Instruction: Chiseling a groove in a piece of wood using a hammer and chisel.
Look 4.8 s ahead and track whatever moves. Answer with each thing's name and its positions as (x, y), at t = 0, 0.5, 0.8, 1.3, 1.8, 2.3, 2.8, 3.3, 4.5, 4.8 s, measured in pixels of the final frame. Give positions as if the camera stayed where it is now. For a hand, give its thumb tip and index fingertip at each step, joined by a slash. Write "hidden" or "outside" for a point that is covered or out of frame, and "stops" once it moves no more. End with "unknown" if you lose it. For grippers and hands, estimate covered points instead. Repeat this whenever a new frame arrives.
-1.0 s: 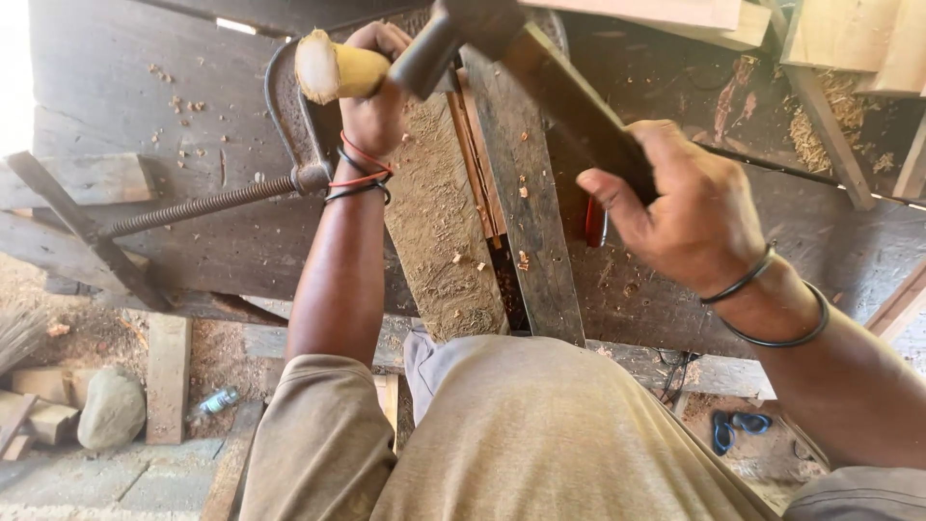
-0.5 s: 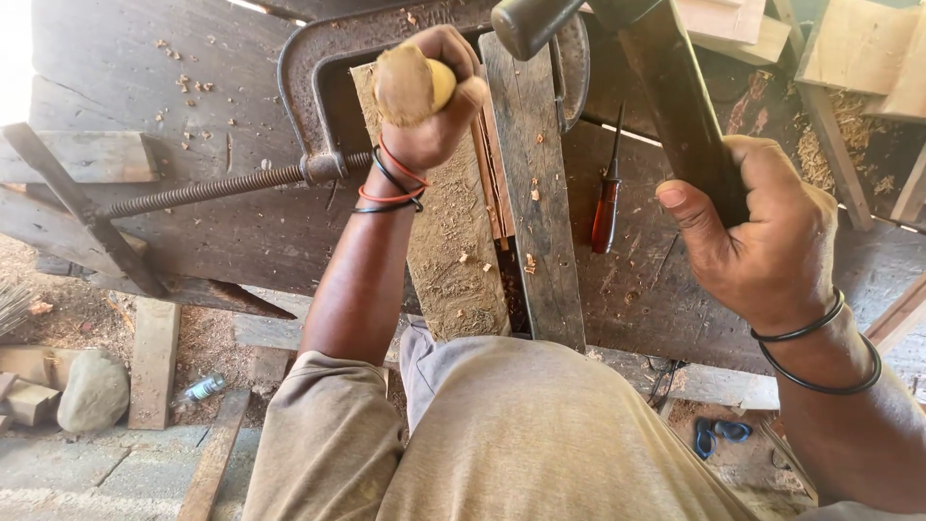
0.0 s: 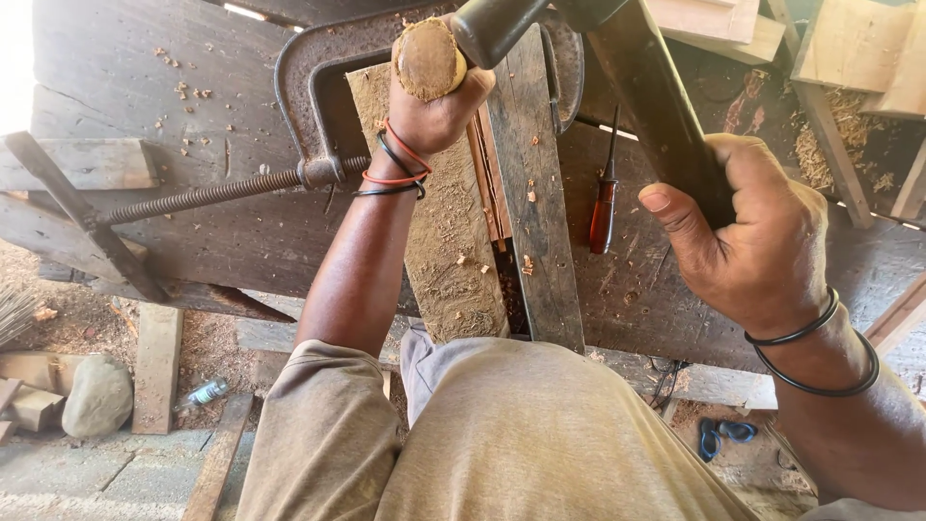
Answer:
claw hammer with dark wooden handle: (639, 75) (591, 81) (537, 107) (540, 101) (546, 102) (611, 75) (541, 100) (592, 85) (561, 137) (599, 105)
chisel with yellow wooden handle: (434, 62) (452, 71) (442, 92) (425, 75) (404, 54) (474, 80) (438, 70) (401, 59) (371, 84) (472, 102)
left hand: (483, 71)/(485, 56) (490, 69)/(479, 73) (494, 83)/(493, 77) (501, 75)/(503, 73) (471, 60)/(467, 58) (502, 71)/(495, 71) (510, 73)/(503, 58) (467, 63)/(461, 65) (463, 97)/(454, 97) (500, 100)/(493, 100)
right hand: (644, 189)/(685, 158) (618, 207)/(664, 160) (587, 206)/(630, 157) (590, 203)/(633, 160) (583, 200)/(623, 167) (630, 195)/(678, 152) (596, 202)/(645, 165) (614, 202)/(651, 159) (598, 224)/(628, 191) (623, 219)/(658, 180)

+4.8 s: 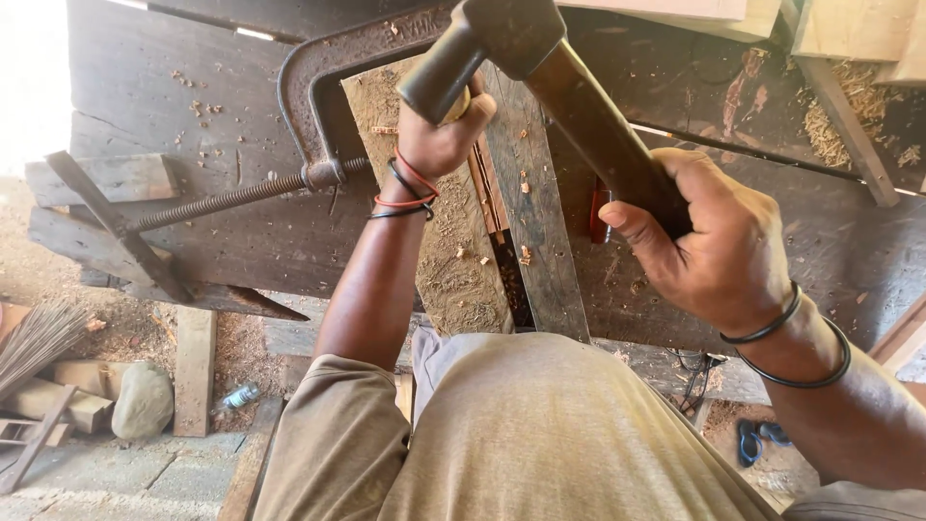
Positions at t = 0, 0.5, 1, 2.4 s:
claw hammer with dark wooden handle: (572, 101) (523, 137) (575, 102) (602, 125)
chisel with yellow wooden handle: (457, 104) (431, 90) (405, 75) (403, 142)
left hand: (485, 100)/(478, 100) (498, 111)/(491, 90) (464, 85)/(452, 77) (452, 138)/(435, 140)
right hand: (602, 215)/(637, 173) (579, 221)/(620, 175) (606, 219)/(636, 184) (622, 237)/(655, 201)

